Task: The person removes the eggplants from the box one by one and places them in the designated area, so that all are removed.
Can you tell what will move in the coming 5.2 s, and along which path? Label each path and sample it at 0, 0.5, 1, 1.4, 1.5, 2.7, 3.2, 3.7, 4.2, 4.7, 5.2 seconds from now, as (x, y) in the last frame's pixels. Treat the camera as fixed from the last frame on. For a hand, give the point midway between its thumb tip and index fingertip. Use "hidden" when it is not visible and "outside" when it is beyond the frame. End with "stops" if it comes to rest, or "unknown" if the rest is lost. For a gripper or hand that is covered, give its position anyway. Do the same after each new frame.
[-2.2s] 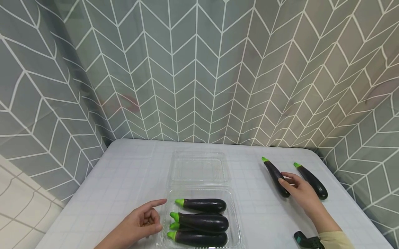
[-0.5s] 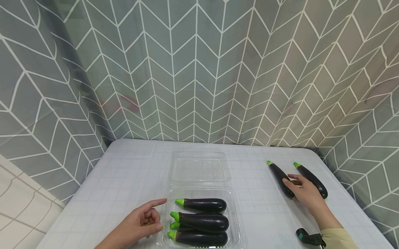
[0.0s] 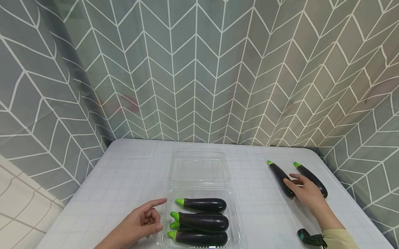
right hand: (290, 178) (291, 175) (281, 171) (272, 171) (269, 171) (237, 182) (224, 189) (214, 197) (205, 210) (200, 221) (197, 227)

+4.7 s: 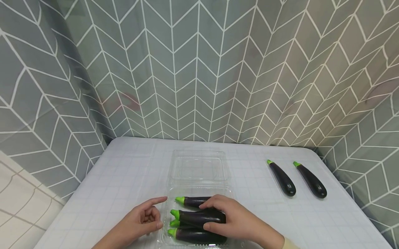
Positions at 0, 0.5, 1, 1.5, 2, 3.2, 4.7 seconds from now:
dark purple eggplant with green stem: (200, 219) (199, 219) (199, 219) (205, 206) (221, 192) (251, 173) (255, 175)
right hand: (201, 219) (198, 225) (199, 224) (206, 211) (220, 196) (253, 176) (256, 174)

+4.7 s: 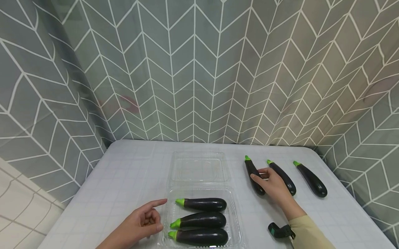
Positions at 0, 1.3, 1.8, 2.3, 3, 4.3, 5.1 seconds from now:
right hand: (255, 175) (253, 176) (254, 176) (261, 180) (254, 192) (237, 204) (221, 202)

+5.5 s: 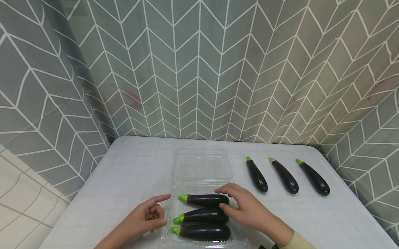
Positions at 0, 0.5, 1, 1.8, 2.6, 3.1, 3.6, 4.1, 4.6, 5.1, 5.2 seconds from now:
dark purple eggplant with green stem: (204, 200) (204, 200) (203, 201) (204, 200) (204, 197) (210, 192) (216, 189) (228, 187) (236, 190) (245, 194) (247, 195)
right hand: (216, 201) (215, 202) (214, 204) (209, 203) (212, 200) (216, 197) (222, 194) (234, 194) (242, 196) (250, 200) (253, 201)

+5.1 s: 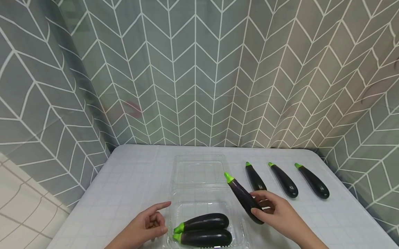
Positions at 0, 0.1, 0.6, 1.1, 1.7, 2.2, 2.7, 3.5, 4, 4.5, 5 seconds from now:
dark purple eggplant with green stem: (244, 198) (246, 199) (258, 209) (267, 216) (275, 224) (278, 228) (279, 229) (278, 229) stops
right hand: (250, 204) (252, 204) (263, 212) (272, 220) (281, 229) (284, 235) stops

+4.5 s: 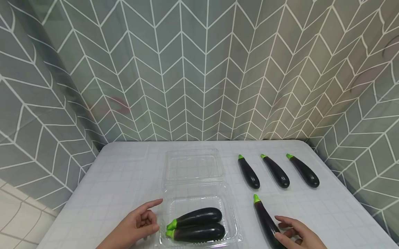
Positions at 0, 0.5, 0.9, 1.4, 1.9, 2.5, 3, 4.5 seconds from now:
right hand: (275, 228) (275, 227) (282, 221) (288, 207) (271, 194) (248, 191) (232, 191) (198, 208)

